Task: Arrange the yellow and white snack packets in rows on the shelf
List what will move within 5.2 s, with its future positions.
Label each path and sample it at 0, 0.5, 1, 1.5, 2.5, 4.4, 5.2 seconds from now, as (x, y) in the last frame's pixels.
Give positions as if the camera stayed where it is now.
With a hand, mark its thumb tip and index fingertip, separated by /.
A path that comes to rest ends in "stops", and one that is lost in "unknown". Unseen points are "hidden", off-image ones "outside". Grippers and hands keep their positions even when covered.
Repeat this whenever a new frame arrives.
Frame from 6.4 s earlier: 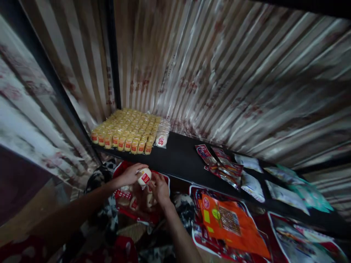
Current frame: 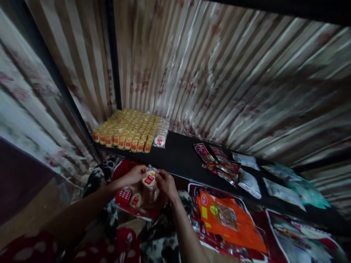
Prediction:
white round snack packet with red label: (149, 179) (162, 160) (161, 144) stops
white round snack packet with red label: hidden hidden hidden hidden hidden (154, 182) (159, 169)
left hand: (149, 175)/(149, 174) (157, 158)/(159, 154) (160, 156)/(162, 147) (160, 156)/(160, 148) (157, 154)/(157, 144) (151, 180)/(152, 175) (156, 171)/(154, 168)
right hand: (157, 174)/(156, 171) (167, 161)/(166, 161) (165, 145)/(165, 144) (164, 145)/(167, 142) (166, 152)/(167, 149) (162, 182)/(159, 180) (163, 170)/(162, 170)

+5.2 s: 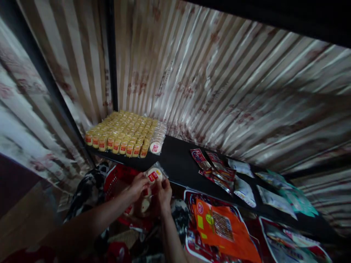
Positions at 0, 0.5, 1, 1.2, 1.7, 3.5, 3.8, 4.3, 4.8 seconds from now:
white round snack packet with red label: (154, 176) (157, 154) (155, 151) stops
white round snack packet with red label: hidden hidden hidden hidden hidden hidden (136, 191) (143, 181) (154, 167)
left hand: (152, 179)/(150, 176) (151, 167)/(155, 162) (151, 165)/(155, 156) (152, 165)/(155, 156) (155, 163)/(157, 153) unknown
right hand: (158, 178)/(158, 177) (160, 155)/(160, 155) (158, 153)/(162, 149) stops

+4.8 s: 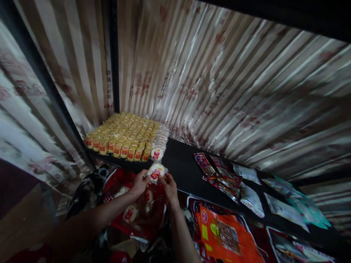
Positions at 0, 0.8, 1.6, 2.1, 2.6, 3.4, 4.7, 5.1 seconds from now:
white round snack packet with red label: (156, 173) (156, 156) stops
left hand: (150, 177)/(151, 176) (150, 172)/(156, 165) (155, 170)/(158, 161) (155, 169)/(158, 160) (150, 172)/(153, 164) (133, 170)/(139, 161) (106, 145)/(99, 136) (107, 145)/(100, 136)
right hand: (160, 175)/(162, 171) (160, 160)/(162, 157) (159, 159)/(162, 155) (159, 158)/(162, 155) (157, 163)/(156, 159) (147, 161)/(148, 155) (114, 134)/(115, 129) (106, 121)/(113, 118)

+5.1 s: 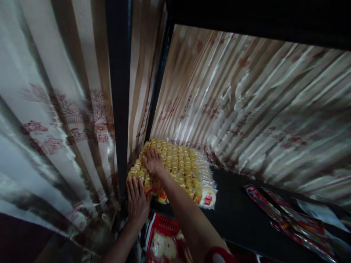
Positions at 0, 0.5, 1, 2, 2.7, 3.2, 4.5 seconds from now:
left hand: (149, 190)/(141, 178) (149, 190)/(141, 177) (150, 190)/(140, 177) (152, 203)/(150, 190) (164, 201)/(163, 204) (164, 198)/(164, 202) (156, 206)/(156, 203)
right hand: (144, 157)/(148, 151) (144, 154)/(147, 148) (142, 150)/(145, 145) (198, 243)/(193, 230) (155, 163)/(157, 156) (159, 159)/(163, 153) (196, 207)/(205, 197)

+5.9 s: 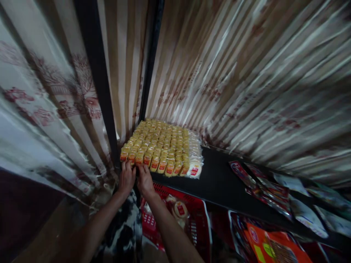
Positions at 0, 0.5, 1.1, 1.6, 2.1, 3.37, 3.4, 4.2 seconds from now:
left hand: (134, 167)/(133, 161) (161, 181)/(165, 170) (185, 183)/(193, 176) (188, 185)/(193, 175) stops
right hand: (140, 177)/(135, 165) (182, 178)/(189, 169) (197, 178)/(195, 170) (177, 144)/(179, 138) (174, 141)/(177, 135) (175, 130)/(180, 125) (176, 130)/(182, 126) (188, 136)/(187, 132)

